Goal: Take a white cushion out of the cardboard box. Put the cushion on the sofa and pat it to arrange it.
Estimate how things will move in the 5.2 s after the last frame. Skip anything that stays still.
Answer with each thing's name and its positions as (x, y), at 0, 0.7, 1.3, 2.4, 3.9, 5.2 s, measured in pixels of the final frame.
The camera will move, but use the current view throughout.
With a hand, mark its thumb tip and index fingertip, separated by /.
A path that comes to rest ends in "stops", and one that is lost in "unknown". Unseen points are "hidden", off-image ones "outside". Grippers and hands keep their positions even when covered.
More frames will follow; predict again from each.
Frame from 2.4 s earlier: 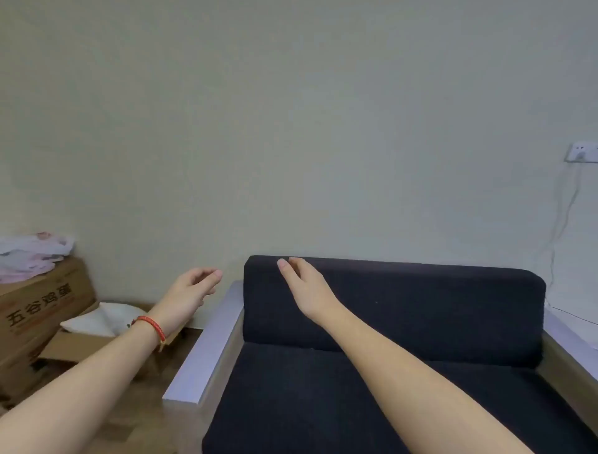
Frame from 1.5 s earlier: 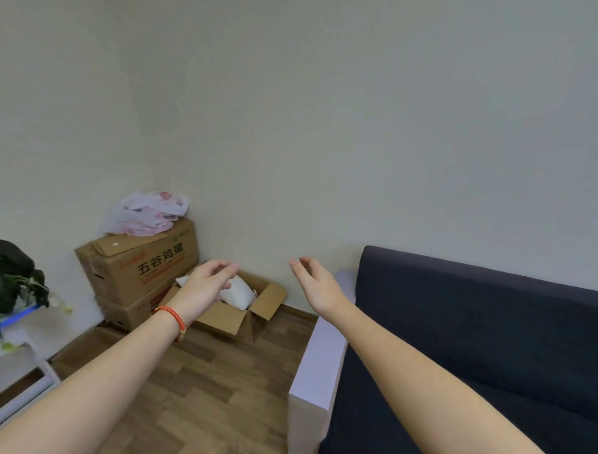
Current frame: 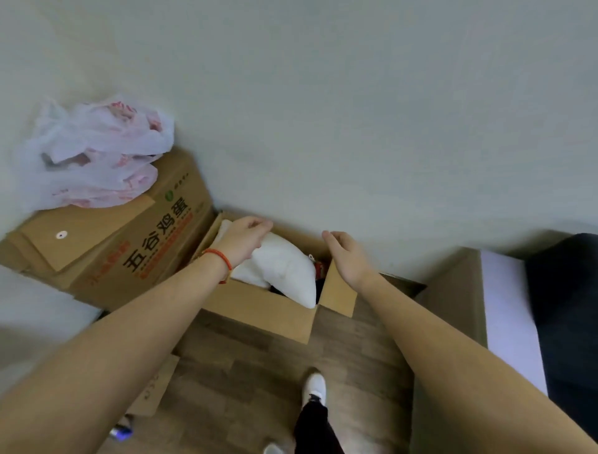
white square cushion: (283, 266) (283, 266) (281, 264) (292, 227) outside hidden
left hand: (270, 220)/(271, 227) (287, 217)/(285, 220) (285, 237)/(267, 235) (285, 200)/(266, 188) (471, 153)/(388, 71) unknown
right hand: (326, 231)/(329, 235) (315, 224)/(316, 231) (312, 261)/(314, 274) (334, 218)/(334, 246) outside unknown

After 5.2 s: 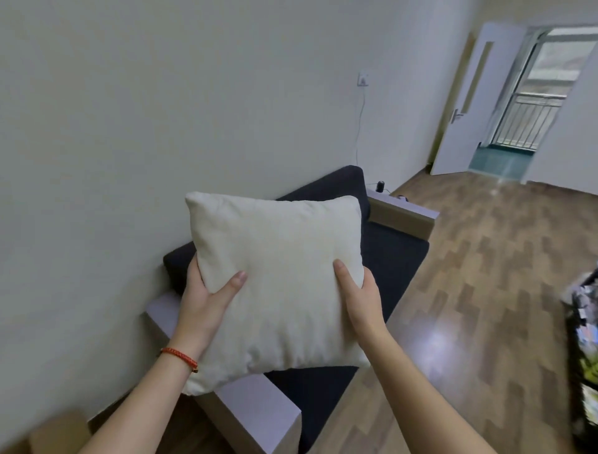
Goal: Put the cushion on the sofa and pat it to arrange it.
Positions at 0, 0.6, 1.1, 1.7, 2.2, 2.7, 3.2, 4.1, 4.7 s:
white square cushion: (278, 286) (414, 239) (426, 210) (415, 173) (390, 171) (368, 210) (356, 223) (351, 218) (350, 220)
left hand: (248, 273)/(218, 246) (390, 229)/(360, 211) (407, 203)/(383, 191) (403, 170)/(385, 164) (385, 173)/(369, 168) (370, 213)/(357, 207) (355, 229)/(341, 227) (358, 222)/(353, 213) (359, 227)/(352, 218)
right hand: (340, 260)/(347, 263) (454, 226)/(453, 232) (456, 201)/(454, 207) (433, 166)/(432, 170) (398, 169)/(397, 170) (376, 203)/(374, 203) (365, 215)/(363, 215) (359, 220)/(357, 212) (359, 221)/(356, 212)

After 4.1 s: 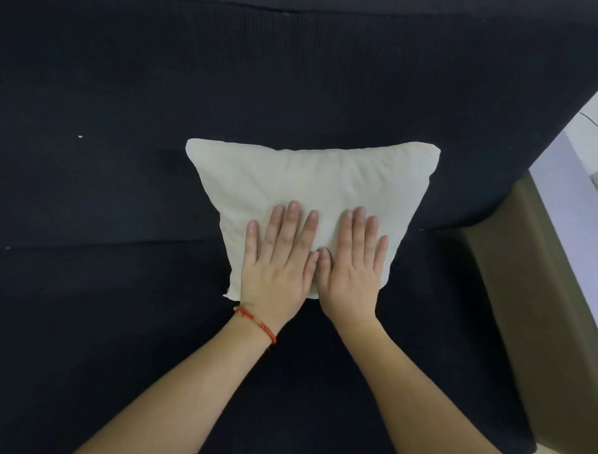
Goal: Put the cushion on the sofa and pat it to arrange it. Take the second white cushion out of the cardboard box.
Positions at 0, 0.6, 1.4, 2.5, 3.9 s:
left hand: (314, 250)/(308, 212) (308, 264)/(301, 222) (305, 257)/(298, 210) unknown

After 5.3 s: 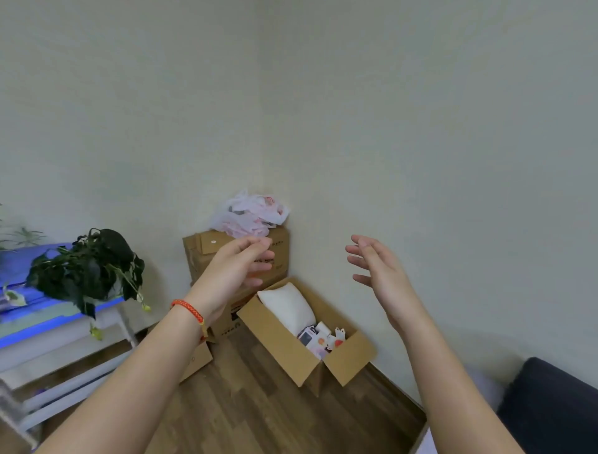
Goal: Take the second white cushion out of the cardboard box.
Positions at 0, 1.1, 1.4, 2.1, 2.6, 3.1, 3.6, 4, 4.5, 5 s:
white square cushion: (289, 308) (289, 308) (289, 308) (289, 308) (289, 308) (285, 309) (285, 307) (287, 295) (295, 255) (295, 234)
left hand: (266, 238)/(270, 238) (289, 192)/(293, 196) (304, 201)/(306, 206) (301, 248)/(302, 251) (287, 283)/(286, 285) (291, 287)/(284, 288) (291, 286)/(286, 288) (292, 274)/(287, 275) (295, 235)/(293, 238) (292, 216)/(293, 217)
right hand: (363, 241)/(351, 238) (315, 203)/(315, 206) (325, 211)/(324, 214) (314, 262)/(313, 265) (304, 300)/(300, 308) (306, 304)/(308, 316) (305, 305)/(305, 317) (307, 294)/(308, 304) (314, 254)/(317, 264) (316, 233)/(321, 241)

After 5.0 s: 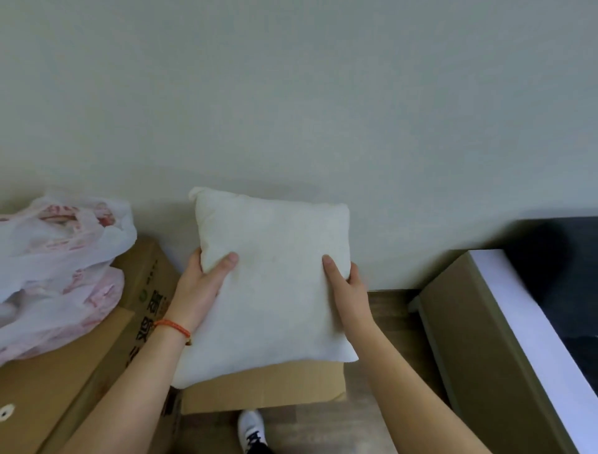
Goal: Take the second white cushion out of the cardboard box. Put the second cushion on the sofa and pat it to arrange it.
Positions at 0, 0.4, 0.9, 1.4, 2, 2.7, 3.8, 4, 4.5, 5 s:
white square cushion: (269, 284) (330, 304) (563, 386) outside hidden hidden outside outside outside outside
left hand: (236, 253)/(222, 245) (292, 280)/(259, 248) (532, 350)/(472, 281) outside unknown
right hand: (326, 257)/(332, 259) (407, 278)/(413, 262) outside outside unknown

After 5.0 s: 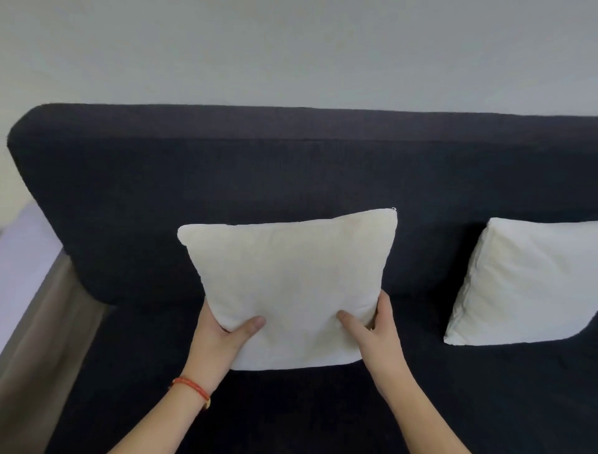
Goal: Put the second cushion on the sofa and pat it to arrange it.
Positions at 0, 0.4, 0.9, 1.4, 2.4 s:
white square cushion: (292, 292) (300, 287) (301, 279) stops
left hand: (266, 322)/(242, 280) (276, 314)/(252, 275) (293, 295)/(268, 261) (291, 271)/(271, 243) (289, 285)/(261, 255)
right hand: (339, 314)/(361, 282) (339, 313)/(360, 286) (326, 298)/(356, 267) (316, 269)/(341, 247) (306, 288)/(328, 257)

